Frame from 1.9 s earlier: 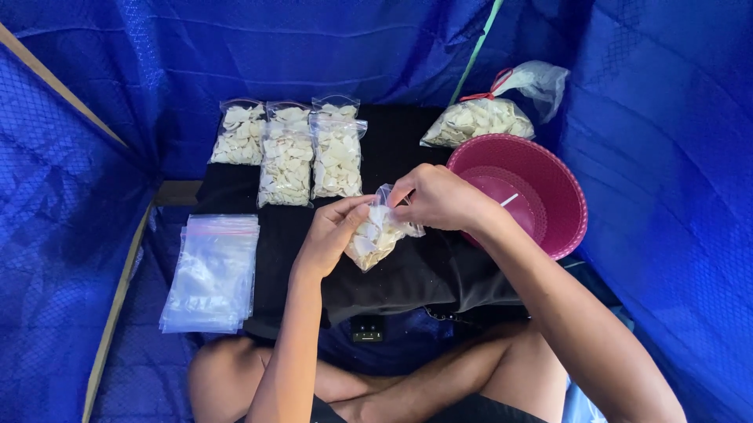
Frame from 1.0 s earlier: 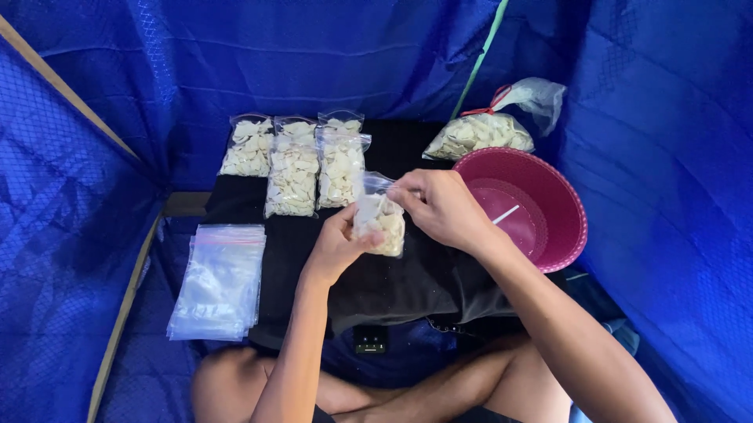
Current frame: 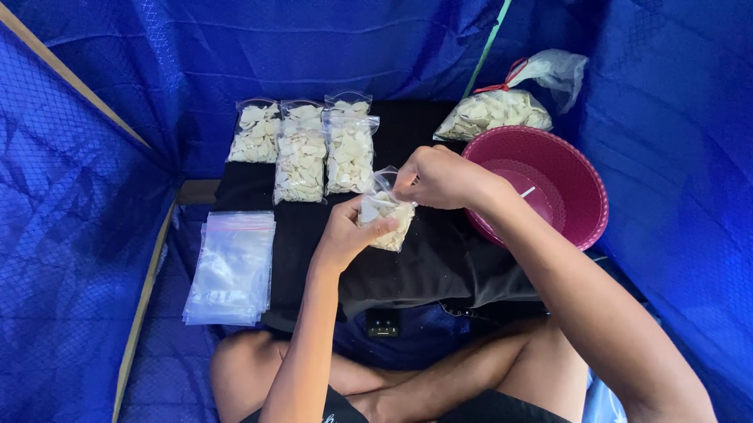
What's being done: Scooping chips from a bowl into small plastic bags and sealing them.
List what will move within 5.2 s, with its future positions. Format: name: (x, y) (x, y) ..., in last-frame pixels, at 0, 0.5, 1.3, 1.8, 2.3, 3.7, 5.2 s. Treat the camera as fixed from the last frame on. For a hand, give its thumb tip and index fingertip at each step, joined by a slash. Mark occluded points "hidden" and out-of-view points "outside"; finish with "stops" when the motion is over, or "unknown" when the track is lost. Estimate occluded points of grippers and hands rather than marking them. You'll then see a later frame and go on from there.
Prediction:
small zip bag of chips: (387, 216) (388, 218) (387, 215) (391, 227) (391, 216) (390, 238) (390, 242)
left hand: (403, 223)/(389, 223) (395, 213)/(380, 189) (398, 222)/(389, 191) (399, 222)/(395, 203) (399, 216)/(392, 196) (400, 243)/(392, 215) (401, 245)/(392, 209)
right hand: (403, 194)/(410, 204) (399, 180)/(396, 188) (406, 177)/(406, 187) (405, 191)/(393, 199) (406, 201)/(400, 201) (426, 201)/(424, 173) (407, 206)/(396, 216)

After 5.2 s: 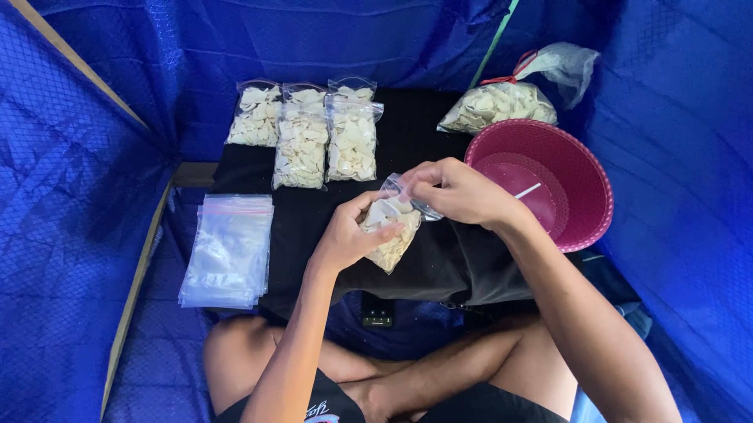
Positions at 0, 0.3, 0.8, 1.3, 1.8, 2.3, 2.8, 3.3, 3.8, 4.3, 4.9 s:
small zip bag of chips: (392, 229) (393, 232) (390, 232) (386, 221) (382, 235) (378, 241) (391, 242) (396, 232) (371, 195) (393, 236) (398, 248)
left hand: (402, 233)/(394, 197) (402, 234)/(395, 199) (403, 232)/(395, 197) (393, 217)/(388, 194) (383, 243)/(378, 203) (366, 217)/(374, 209) (381, 222)/(389, 210) (395, 230)/(390, 216) (361, 189)/(359, 182) (394, 233)/(388, 220) (405, 251)/(400, 219)
right hand: (411, 193)/(399, 203) (408, 208)/(401, 203) (407, 209)/(405, 208) (417, 185)/(418, 200) (421, 216)/(415, 227) (418, 223)/(415, 235) (418, 218)/(409, 222) (419, 201)/(415, 207) (410, 225)/(409, 205) (430, 213)/(422, 197) (427, 232)/(421, 223)

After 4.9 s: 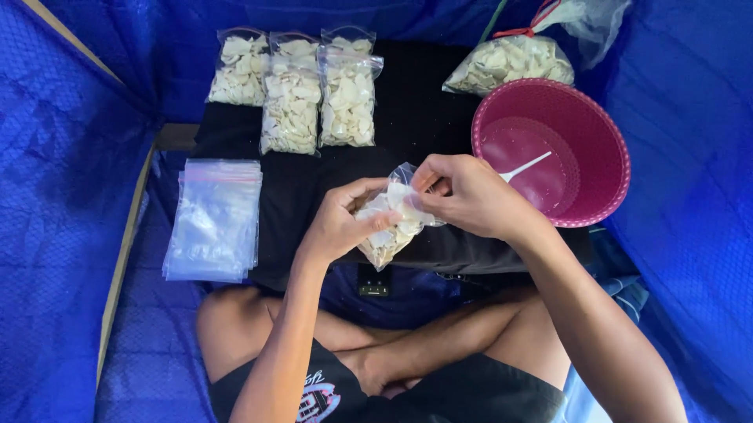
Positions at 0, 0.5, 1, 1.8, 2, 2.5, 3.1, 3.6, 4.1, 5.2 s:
small zip bag of chips: (392, 220) (392, 215) (390, 217) (391, 219) (384, 192) (380, 202) (373, 199) (374, 204) (376, 204) (374, 187)
left hand: (400, 222)/(395, 188) (399, 218)/(394, 184) (395, 208)/(391, 180) (394, 217)/(384, 168) (351, 193)/(344, 135) (375, 204)/(343, 146) (353, 186)/(325, 149) (365, 206)/(326, 150) (363, 205)/(334, 150) (359, 185)/(328, 140)
right hand: (422, 203)/(416, 193) (421, 193)/(412, 191) (424, 207)/(416, 198) (413, 191)/(401, 192) (426, 174)/(410, 169) (405, 195)/(391, 194) (401, 191)/(396, 181) (392, 213)/(385, 193) (391, 201)/(389, 200) (395, 165)/(396, 152)

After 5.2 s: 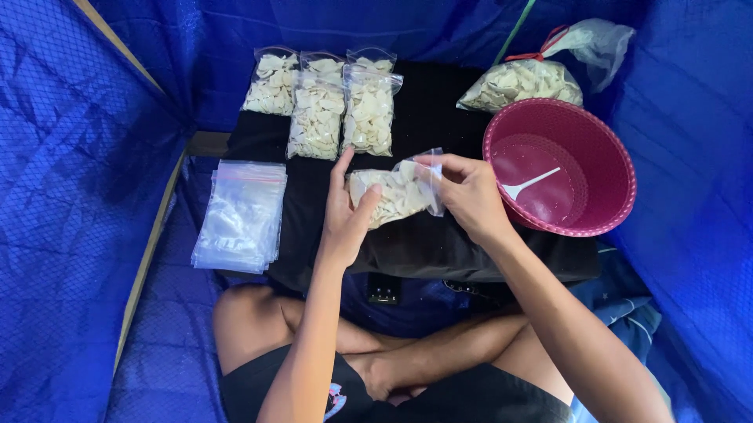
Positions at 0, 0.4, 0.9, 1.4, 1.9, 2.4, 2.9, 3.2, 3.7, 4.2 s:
small zip bag of chips: (393, 193) (384, 166) (381, 184) (385, 213) (367, 177) (399, 180) (389, 192) (388, 191) (387, 169) (351, 159)
left hand: (380, 190)/(352, 148) (363, 160)/(339, 128) (371, 186)/(333, 149) (384, 207)/(385, 210) (362, 180)/(362, 164) (396, 152)/(368, 102) (425, 173)/(401, 146) (422, 144)/(391, 157) (333, 134)/(327, 109) (361, 183)/(353, 166)
right hand: (413, 173)/(415, 162) (440, 181)/(436, 163) (412, 176)/(412, 158) (414, 170)/(404, 178) (427, 160)/(421, 141) (376, 201)/(396, 186) (379, 211)/(386, 188) (374, 214)/(380, 190) (391, 188)/(388, 178) (395, 196)/(411, 152)

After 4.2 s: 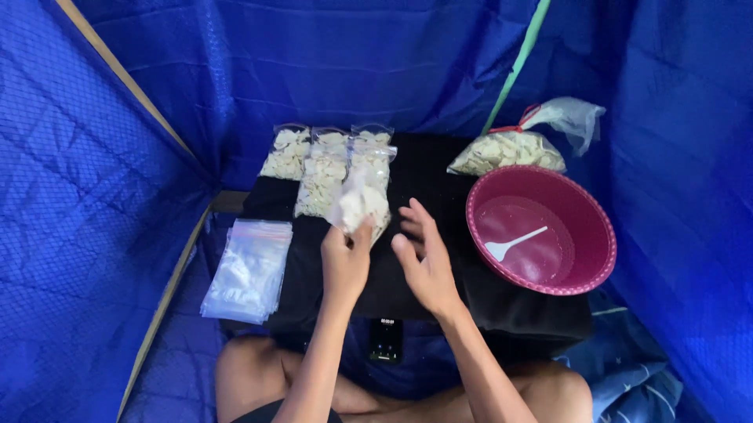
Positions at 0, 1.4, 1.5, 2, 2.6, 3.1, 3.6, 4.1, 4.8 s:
small zip bag of chips: (360, 208) (331, 231) (311, 210) (276, 162) (257, 166) (257, 166) (257, 166) (257, 166) (275, 159)
small zip bag of chips: (320, 183) (320, 183) (320, 183) (320, 183) (308, 167) (375, 230) (367, 234) (322, 177) (321, 179)
left hand: (368, 228)/(362, 214) (327, 228)/(324, 224) (307, 210)/(303, 194) (269, 165)/(260, 155) (317, 185)/(294, 160) (377, 249)/(377, 222) (371, 245)/(365, 215) (314, 177)/(303, 162) (290, 174)/(244, 144)
right hand: (398, 240)/(412, 202) (338, 196)/(336, 195) (321, 181)/(319, 181) (336, 150)/(339, 147) (314, 144)/(317, 148) (397, 206)/(382, 196) (382, 205)/(378, 201) (333, 154)/(328, 150) (346, 129)/(342, 127)

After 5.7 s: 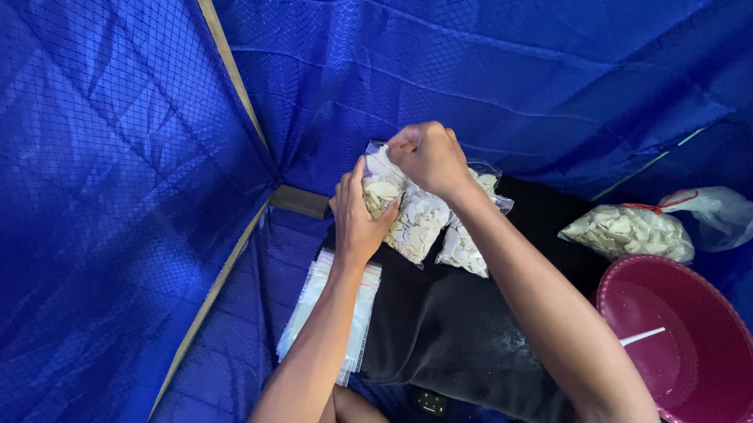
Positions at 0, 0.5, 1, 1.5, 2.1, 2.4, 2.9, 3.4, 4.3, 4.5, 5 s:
small zip bag of chips: (380, 190) (370, 187) (379, 191) (385, 198) (382, 197) (383, 199) (382, 198) (382, 199) (386, 191) (370, 198) (362, 208)
left hand: (399, 207)/(364, 158) (398, 203)/(343, 153) (398, 208)/(364, 162) (404, 213)/(368, 158) (402, 211)/(363, 160) (401, 214)/(366, 164) (400, 212)/(364, 161) (400, 217)/(364, 167) (400, 198)/(382, 179) (372, 178)/(376, 182) (361, 178)/(358, 173)
right hand: (394, 155)/(388, 149) (381, 171)/(385, 172) (439, 158)/(423, 149) (445, 208)/(445, 207) (502, 197)/(499, 203) (494, 216)/(480, 217) (483, 216)/(479, 210) (429, 183)/(425, 170) (413, 169)/(403, 153) (440, 163)/(433, 129) (457, 166)/(445, 149)

